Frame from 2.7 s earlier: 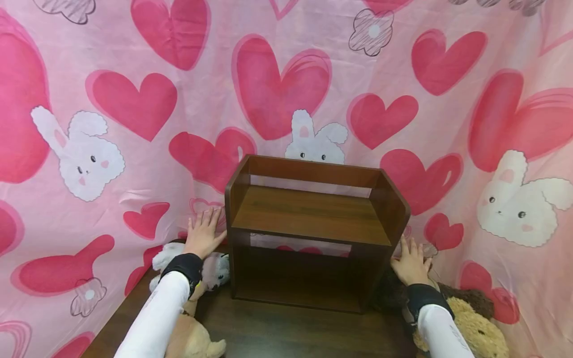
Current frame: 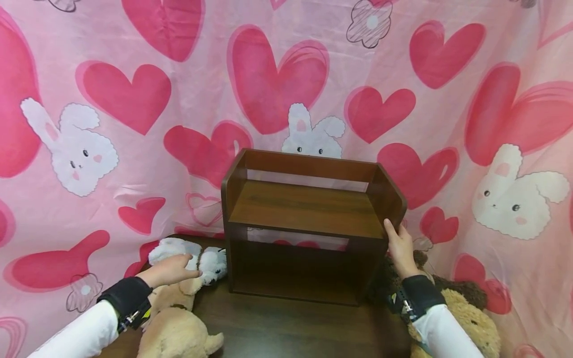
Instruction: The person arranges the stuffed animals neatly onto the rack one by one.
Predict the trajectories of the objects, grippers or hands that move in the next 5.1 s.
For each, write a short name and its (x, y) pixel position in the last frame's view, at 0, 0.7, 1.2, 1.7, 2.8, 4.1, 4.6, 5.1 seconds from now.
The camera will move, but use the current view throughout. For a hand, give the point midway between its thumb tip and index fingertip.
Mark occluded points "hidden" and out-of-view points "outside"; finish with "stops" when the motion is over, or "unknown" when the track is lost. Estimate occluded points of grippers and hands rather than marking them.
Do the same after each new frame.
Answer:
cream plush puppy: (176, 322) (176, 322) (176, 322) (176, 322) (175, 317) (177, 317) (182, 312) (186, 307)
left hand: (194, 270) (176, 282) unknown

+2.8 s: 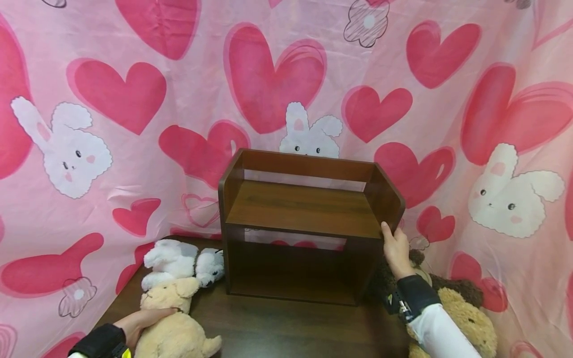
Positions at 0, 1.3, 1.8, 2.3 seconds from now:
cream plush puppy: (172, 321) (174, 321) (180, 315) (184, 311)
left hand: (162, 324) (170, 325) (175, 315) (180, 311)

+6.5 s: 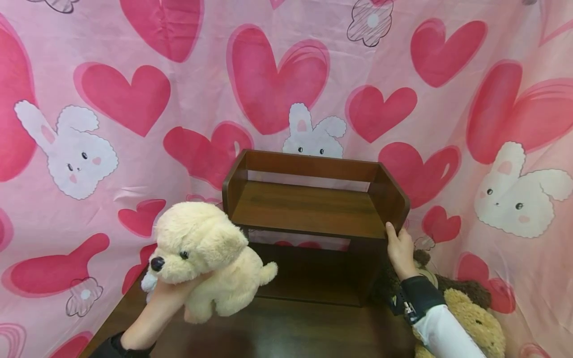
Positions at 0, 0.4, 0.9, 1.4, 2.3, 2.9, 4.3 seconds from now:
cream plush puppy: (210, 261) (211, 254) (213, 245) (217, 233) (228, 209) (239, 195) (261, 178)
left hand: (202, 260) (204, 250) (208, 241) (212, 229) (224, 211) (236, 194) (258, 166)

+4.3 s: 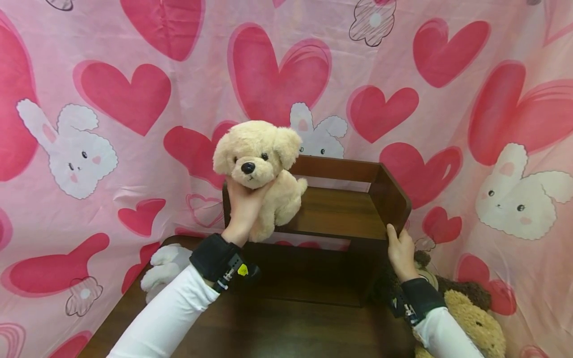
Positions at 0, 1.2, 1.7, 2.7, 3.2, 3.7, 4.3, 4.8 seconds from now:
cream plush puppy: (262, 179) (269, 174) stops
left hand: (259, 166) (268, 167) (270, 169) (268, 179) (273, 179) (271, 176) (269, 181) (266, 189)

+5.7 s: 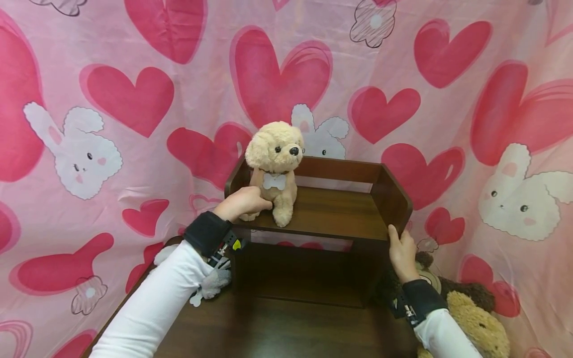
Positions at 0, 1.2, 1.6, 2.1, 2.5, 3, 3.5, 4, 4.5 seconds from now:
left hand: (263, 210) (280, 248) (282, 254) (280, 260) (275, 267) (263, 273) (252, 278) (239, 275) (229, 274)

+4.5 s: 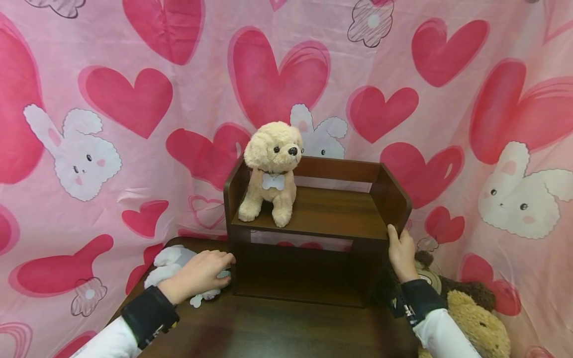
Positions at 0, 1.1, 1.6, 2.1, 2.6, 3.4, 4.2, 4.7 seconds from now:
grey and white plush husky: (177, 266) (177, 266) (177, 266) (177, 266) (177, 266) (177, 266) (188, 270) (190, 269)
left hand: (229, 275) (214, 273) (214, 272) (210, 269) (206, 270) (201, 275) (202, 278) (200, 269)

